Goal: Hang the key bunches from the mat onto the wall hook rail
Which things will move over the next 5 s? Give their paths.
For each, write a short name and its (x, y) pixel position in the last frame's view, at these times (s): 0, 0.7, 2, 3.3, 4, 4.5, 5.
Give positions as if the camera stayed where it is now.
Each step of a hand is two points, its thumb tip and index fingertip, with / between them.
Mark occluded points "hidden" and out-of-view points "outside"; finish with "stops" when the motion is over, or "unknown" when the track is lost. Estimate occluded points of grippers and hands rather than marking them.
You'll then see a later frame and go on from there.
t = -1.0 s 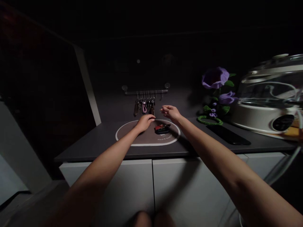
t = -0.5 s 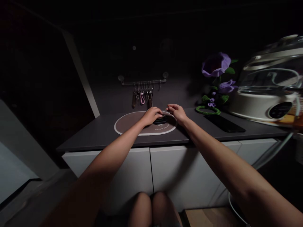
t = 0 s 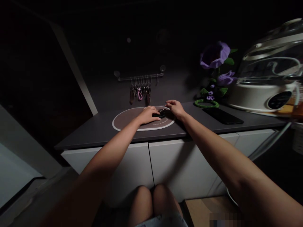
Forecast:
key bunch with green coil: (161, 114) (159, 111) (149, 104) (153, 99) (156, 91) stops
left hand: (161, 119)/(161, 115) (155, 109)/(155, 111) (145, 99)/(149, 99) (147, 102)/(149, 100) (145, 100)/(147, 103) stops
right hand: (167, 104)/(165, 102) (167, 105)/(165, 103) (157, 103)/(155, 103) (153, 87)/(155, 89) (157, 81)/(156, 83) (155, 80)/(154, 81) (155, 82)/(155, 84)

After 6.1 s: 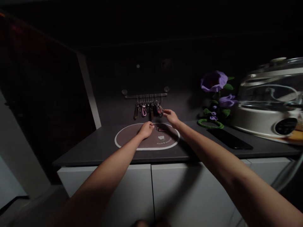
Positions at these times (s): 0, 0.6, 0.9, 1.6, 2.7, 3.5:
small key bunch with red tag: (160, 130) (160, 130) (160, 130) (159, 127) (160, 124) (165, 110)
left hand: (153, 126)/(154, 126) (158, 128)/(157, 129) (157, 129)/(157, 129) (157, 123)/(158, 124) (158, 120)/(158, 121) (158, 122)/(158, 126)
right hand: (163, 114)/(162, 111) (165, 127)/(162, 126) (164, 126)/(162, 126) (161, 125)/(160, 123) (161, 120)/(161, 120) (165, 106)/(166, 108)

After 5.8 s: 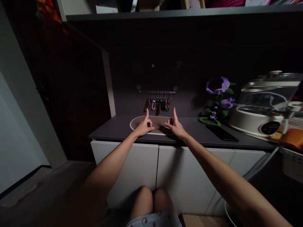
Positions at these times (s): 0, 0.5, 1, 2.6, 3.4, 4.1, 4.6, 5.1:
key bunch with green coil: (164, 105) (164, 105) (164, 105) (163, 116) (164, 122) stops
small key bunch with red tag: (169, 104) (169, 104) (169, 103) hidden hidden hidden hidden (169, 119)
key bunch with tan strap: (146, 105) (146, 105) hidden hidden (136, 123) hidden hidden (136, 122)
key bunch with pink loop: (153, 105) (153, 105) hidden (152, 115) (145, 124) stops
key bunch with dark brown leather strap: (159, 108) (159, 108) (159, 108) (157, 120) (152, 123) hidden hidden hidden
small silver and black key bunch: (157, 104) (157, 104) (157, 104) (154, 112) (150, 119) hidden hidden hidden
right hand: (166, 123)/(175, 108) (166, 125)/(174, 110) (171, 99)/(174, 99) (163, 106)/(161, 110) (167, 118)/(163, 117) (167, 112)/(167, 124) (164, 111)/(164, 123) (146, 113)/(145, 111)

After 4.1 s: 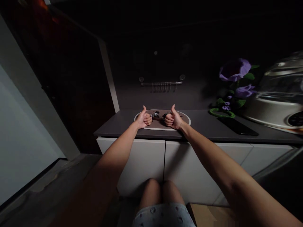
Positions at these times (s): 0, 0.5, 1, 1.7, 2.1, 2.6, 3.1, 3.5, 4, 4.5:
key bunch with tan strap: hidden hidden (140, 117) (141, 116) (141, 115) (142, 111) (141, 104) (141, 105) (144, 108) (148, 110)
left hand: (144, 105)/(144, 118) (146, 104)/(145, 116) (144, 107)/(144, 107) (142, 114)/(141, 115) (140, 112)/(141, 113) (141, 107)/(141, 109) (142, 105)/(141, 106) (143, 105)/(141, 106) (142, 106)/(143, 107) (147, 108)/(147, 107)
right hand: (174, 105)/(174, 119) (170, 104)/(171, 117) (151, 107)/(149, 105) (149, 113)/(147, 113) (149, 113)/(147, 113) (149, 112)/(147, 112) (146, 110)/(146, 112) (146, 111)/(146, 112) (148, 107)/(148, 109) (149, 106)/(148, 108)

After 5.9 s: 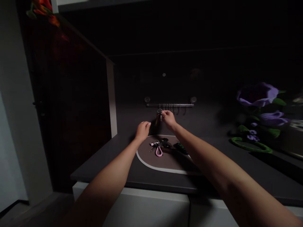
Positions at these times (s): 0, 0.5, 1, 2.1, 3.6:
key bunch with pink loop: (158, 150) (158, 150) (158, 150) (157, 148) (156, 141)
left hand: (150, 123)/(151, 127) (150, 124)/(151, 128) (148, 125)/(150, 127) (154, 141)/(156, 141) (156, 128)/(155, 130)
right hand: (160, 110)/(162, 113) (160, 110)/(159, 113) (160, 114)/(159, 114) (163, 142)/(160, 140) (161, 133)/(158, 132)

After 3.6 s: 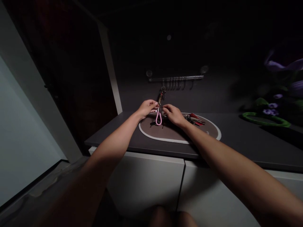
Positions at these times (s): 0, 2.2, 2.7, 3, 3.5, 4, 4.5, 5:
key bunch with pink loop: (159, 115) (165, 94) (162, 92) (163, 94) (166, 96) stops
left hand: (158, 103)/(158, 105) (157, 104)/(158, 106) (156, 104)/(158, 105) (156, 104)/(157, 105) (156, 104)/(157, 106) (156, 105)/(156, 105) (156, 114)/(156, 114) (153, 123)/(154, 121)
right hand: (164, 108)/(161, 108) (169, 83)/(169, 88) (167, 86)/(166, 87) (167, 86)/(165, 89) (169, 89)/(168, 89) (169, 90)/(172, 88) (163, 110)/(161, 108) (161, 119)/(159, 120)

